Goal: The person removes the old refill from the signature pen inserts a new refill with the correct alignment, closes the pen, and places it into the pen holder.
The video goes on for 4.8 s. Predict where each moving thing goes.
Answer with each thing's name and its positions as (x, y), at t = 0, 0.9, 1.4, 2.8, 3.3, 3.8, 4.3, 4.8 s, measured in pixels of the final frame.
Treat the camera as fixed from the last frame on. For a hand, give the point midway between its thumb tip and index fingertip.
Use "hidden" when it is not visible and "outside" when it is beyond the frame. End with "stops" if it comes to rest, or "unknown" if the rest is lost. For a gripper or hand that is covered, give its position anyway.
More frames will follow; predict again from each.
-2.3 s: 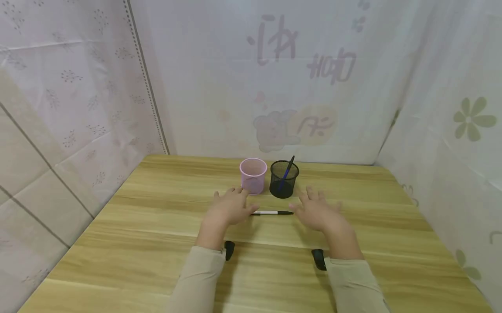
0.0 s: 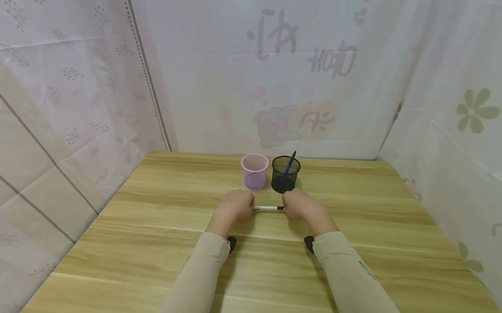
white pen barrel with black clip: (265, 208) (266, 190) (269, 176) (266, 173) stops
black pen grip section with refill: (281, 208) (288, 200) (297, 184) (294, 177) (293, 176) (292, 178) stops
left hand: (257, 210) (268, 189) (267, 174) (270, 175) (267, 174) stops
right hand: (295, 210) (298, 206) (313, 187) (314, 178) (309, 179) (306, 183) (305, 183) (309, 185)

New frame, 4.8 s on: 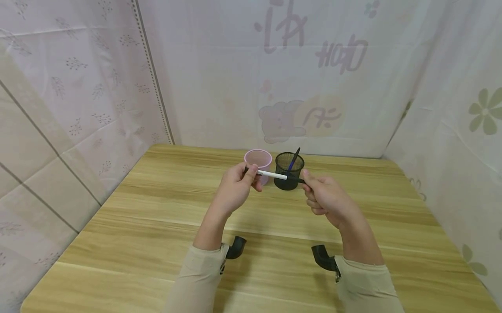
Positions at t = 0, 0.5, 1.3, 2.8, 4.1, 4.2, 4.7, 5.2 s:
white pen barrel with black clip: (268, 174) (268, 174) (267, 178) (264, 181) stops
black pen grip section with refill: (295, 179) (294, 179) (293, 182) (289, 185) (287, 189) stops
left hand: (267, 173) (267, 174) (267, 176) (264, 180) stops
right hand: (314, 184) (310, 183) (310, 186) (304, 189) (301, 193) stops

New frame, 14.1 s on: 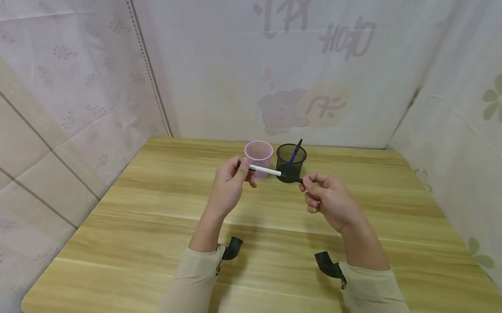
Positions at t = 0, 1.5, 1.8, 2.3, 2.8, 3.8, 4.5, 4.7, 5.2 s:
white pen barrel with black clip: (260, 169) (256, 168) (250, 167) (239, 188) (241, 193) (244, 203) (246, 214) stops
left hand: (260, 167) (254, 168) (249, 166) (240, 185) (241, 192) (242, 205) (244, 208) (244, 210) (245, 204)
right hand: (311, 183) (319, 183) stops

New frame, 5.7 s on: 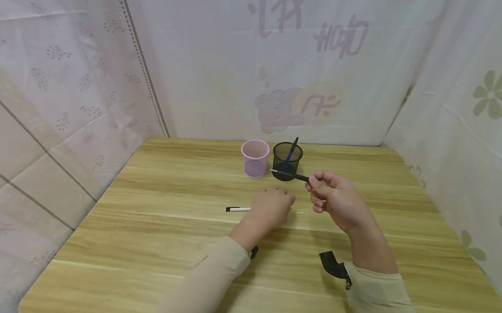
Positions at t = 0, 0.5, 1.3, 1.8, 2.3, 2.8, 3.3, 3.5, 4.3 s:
left hand: (297, 207) (310, 214) (276, 203) (268, 203) (267, 205) (266, 207) (262, 209) (264, 208) (276, 174)

